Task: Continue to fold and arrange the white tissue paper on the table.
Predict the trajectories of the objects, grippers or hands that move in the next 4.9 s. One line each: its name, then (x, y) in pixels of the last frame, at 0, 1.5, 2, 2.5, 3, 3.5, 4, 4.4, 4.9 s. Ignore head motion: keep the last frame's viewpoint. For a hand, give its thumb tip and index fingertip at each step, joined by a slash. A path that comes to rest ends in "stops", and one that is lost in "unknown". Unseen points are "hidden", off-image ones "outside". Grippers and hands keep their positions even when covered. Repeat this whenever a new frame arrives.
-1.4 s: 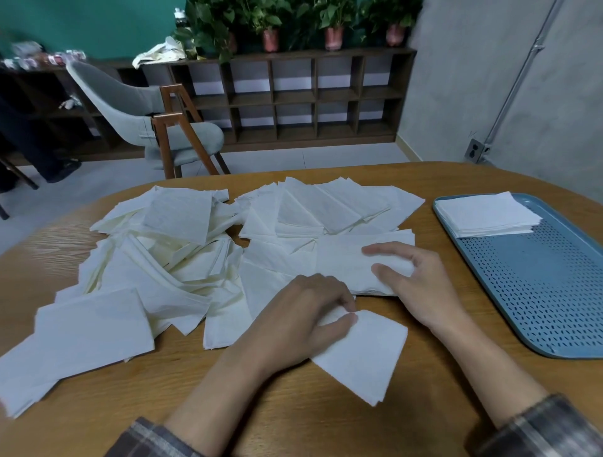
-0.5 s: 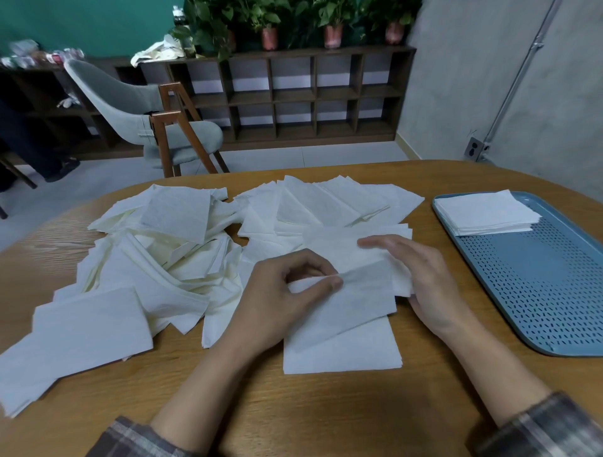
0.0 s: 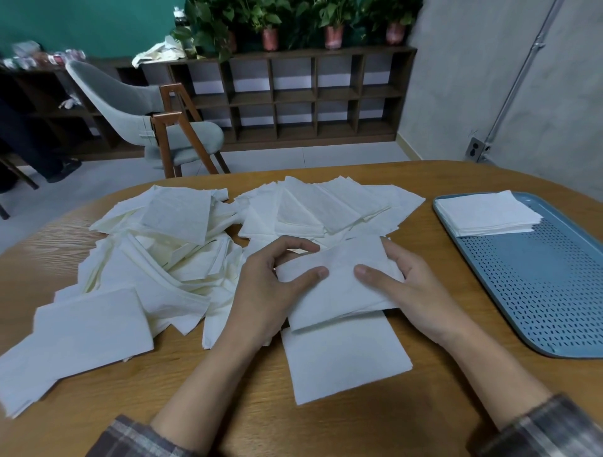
stack of white tissues: (347, 278) (358, 260) (357, 261) (359, 258) (353, 252) (343, 283) (349, 269) (344, 268) (362, 257)
folded white tissue: (346, 355) (347, 353) (343, 346) (346, 342) (341, 282) (340, 280) hidden hidden hidden
left hand: (325, 270)/(316, 252) (355, 327)/(350, 304) (348, 321)/(350, 311) (349, 315)/(345, 309) (325, 268)/(315, 244) (326, 267)/(315, 241) (334, 266)/(320, 228) (327, 273)/(310, 220) (367, 350)/(358, 319)
right hand: (360, 268)/(348, 248) (372, 265)/(360, 246) (371, 265)/(359, 247) (371, 261)/(361, 244) (372, 253)/(360, 247) (357, 265)/(358, 217) (370, 251)/(381, 202) (358, 272)/(350, 249) (375, 261)/(366, 241)

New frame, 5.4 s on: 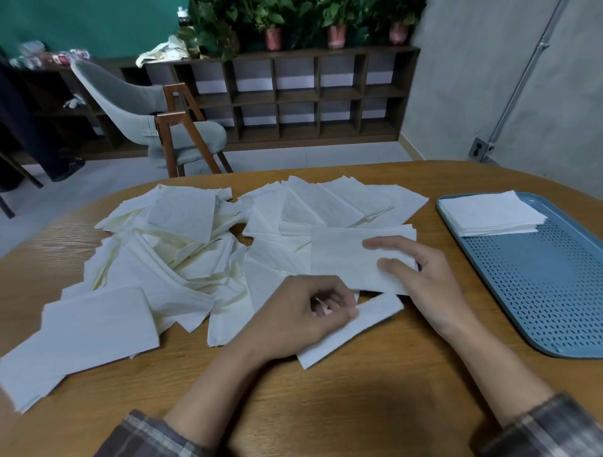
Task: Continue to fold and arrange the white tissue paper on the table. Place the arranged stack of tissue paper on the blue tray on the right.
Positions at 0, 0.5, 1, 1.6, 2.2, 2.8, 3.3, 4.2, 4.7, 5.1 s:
stack of white tissues: (362, 258) (348, 252) (346, 277) (363, 265) (348, 270) (350, 273) (395, 261) (541, 243) (535, 248) (529, 247)
folded white tissue: (349, 328) (346, 299) (344, 281) hidden hidden hidden hidden hidden hidden hidden
left hand: (353, 310)/(353, 313) (328, 253)/(344, 276) (327, 264)/(327, 265) (316, 241)/(307, 224) (321, 267)/(332, 249) (332, 277)/(332, 253) (367, 267)/(367, 239) (498, 245)/(493, 229) (492, 246)/(490, 233) (502, 237)/(488, 205)
right hand: (379, 261)/(364, 247) (365, 263)/(357, 263) (362, 268)/(354, 244) (386, 250)/(389, 203) (362, 274)/(355, 241) (360, 280)/(355, 248) (399, 271)/(395, 234) (543, 251)/(543, 225) (541, 256)/(538, 233) (530, 231)/(529, 202)

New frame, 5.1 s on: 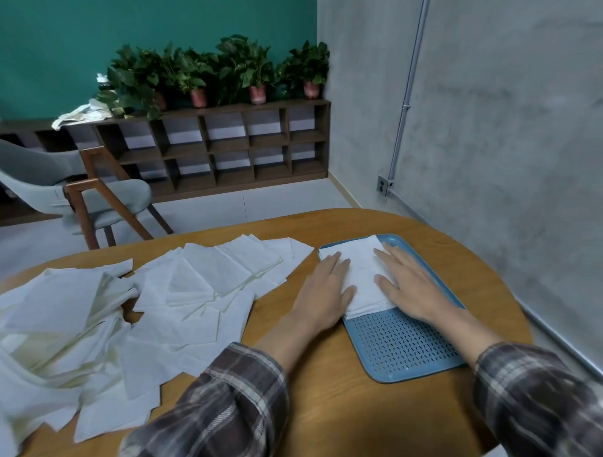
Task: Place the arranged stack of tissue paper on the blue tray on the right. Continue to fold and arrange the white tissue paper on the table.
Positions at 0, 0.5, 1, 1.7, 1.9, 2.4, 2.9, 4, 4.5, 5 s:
thin stack of white tissues: hidden hidden (215, 272) (215, 272) (215, 272) (204, 280) (203, 309) (213, 321) (208, 315) (213, 336)
left hand: (353, 283)/(345, 255) (352, 289)/(343, 264) (323, 292)/(315, 261) (199, 332)/(202, 307) (198, 331)/(201, 306) (192, 325)/(197, 307) (191, 327)/(177, 283) (184, 321)/(182, 297) (172, 317)/(159, 285) (153, 309)/(178, 308)
right hand: (376, 274)/(376, 248) (370, 279)/(370, 256) (337, 278)/(335, 256) (244, 294)/(238, 281) (238, 289)/(238, 271) (235, 294)/(231, 289) (231, 324)/(226, 326) (243, 297)/(240, 289) (238, 315)/(234, 297) (245, 306)/(232, 307)

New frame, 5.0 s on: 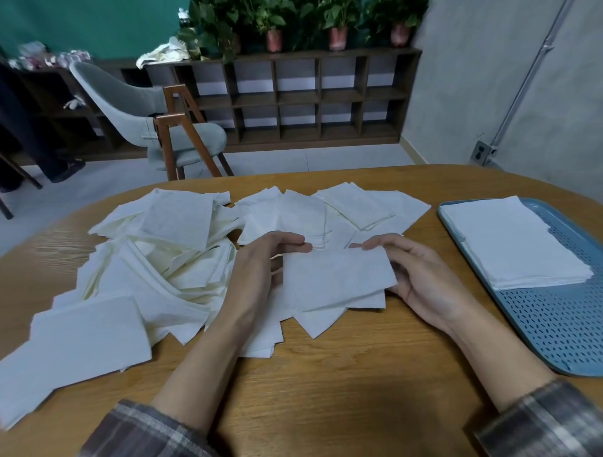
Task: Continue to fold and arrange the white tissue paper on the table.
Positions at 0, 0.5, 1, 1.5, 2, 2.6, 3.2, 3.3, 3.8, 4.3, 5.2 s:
thin stack of white tissues: (337, 278) (335, 280) (351, 274) (350, 281) (346, 272) (367, 253) (368, 247) (369, 247) (351, 249) (352, 248) (348, 282)
folded white tissue: (318, 318) (318, 318) (318, 318) (318, 318) (318, 318) (330, 298) (348, 289) (353, 286) (356, 303) (349, 297) (343, 291)
left hand: (280, 237)/(305, 241) (307, 258)/(309, 246) (305, 250)/(312, 243) (316, 259)/(323, 246) (312, 258)/(324, 253) (349, 307)/(338, 296) (336, 296)/(341, 302) (335, 292)/(339, 298) (328, 267)/(334, 276) (332, 272)/(334, 273) (327, 260)/(329, 259)
right hand: (377, 251)/(363, 250) (373, 245)/(357, 257) (375, 249)/(371, 241) (363, 264)/(355, 254) (372, 263)/(361, 253) (383, 249)/(374, 239) (390, 246)/(373, 233) (392, 245)/(375, 232) (365, 258)/(360, 254) (361, 259)/(356, 248) (347, 268)/(344, 232)

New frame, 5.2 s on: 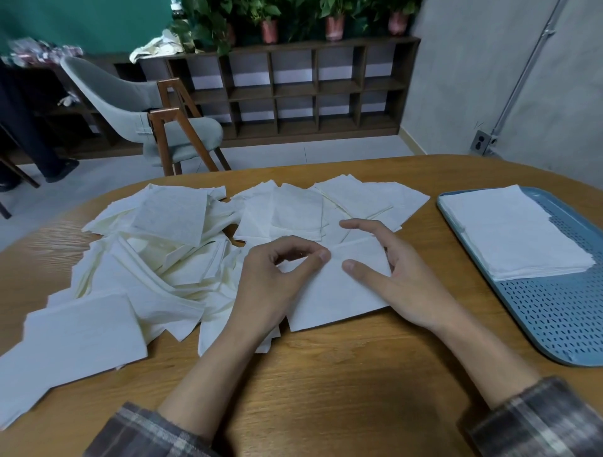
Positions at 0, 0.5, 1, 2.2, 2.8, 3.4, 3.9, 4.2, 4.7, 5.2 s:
thin stack of white tissues: (345, 275) (349, 273) (363, 250) (362, 238) (343, 271) (352, 270) (362, 264) (376, 252) stops
folded white tissue: hidden hidden (307, 294) (344, 281) (339, 273) (350, 271) hidden hidden hidden hidden
left hand: (324, 253)/(325, 253) (322, 252)/(320, 254) (328, 270)/(319, 245) (321, 255)/(325, 261) (327, 255)/(320, 236) (321, 247)/(321, 237) (310, 255)/(313, 240) (312, 266)/(304, 235) (306, 262)/(306, 244) (287, 256)/(296, 234)
right hand: (344, 261)/(340, 224) (347, 258)/(349, 214) (381, 240)/(368, 231) (386, 218)/(359, 231) (352, 257)/(347, 230) (356, 247)/(372, 197) (377, 252)/(366, 244) (392, 244)/(377, 235) stops

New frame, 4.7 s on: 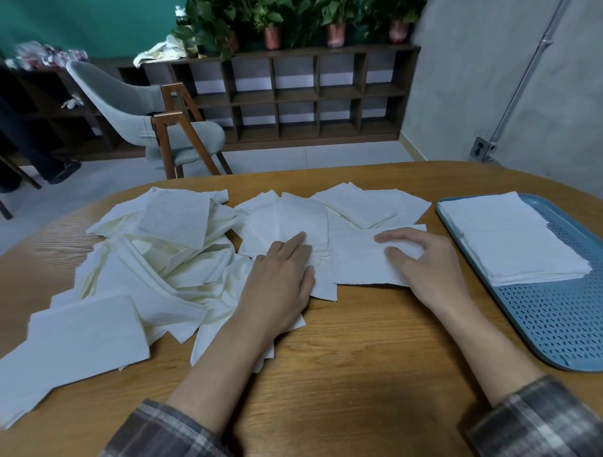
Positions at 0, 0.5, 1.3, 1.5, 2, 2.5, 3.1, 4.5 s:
thin stack of white tissues: (375, 255) (377, 254) (388, 245) (390, 242) (364, 242) (365, 263) (347, 276) (376, 258)
folded white tissue: (304, 223) (304, 226) (308, 239) (305, 239) (327, 260) (353, 260) (344, 276) hidden
left hand: (307, 266)/(307, 249) (288, 260)/(297, 238) (306, 268)/(302, 266) (324, 285)/(322, 283) (327, 260)/(328, 261) (344, 257)/(336, 250) (326, 256)/(321, 245) (304, 268)/(307, 243)
right hand: (392, 249)/(376, 239) (391, 247)/(377, 238) (405, 242)/(390, 227) (404, 242)/(388, 220) (357, 268)/(356, 224) (355, 257)/(349, 258) (360, 260)/(348, 248) (392, 248)/(375, 236)

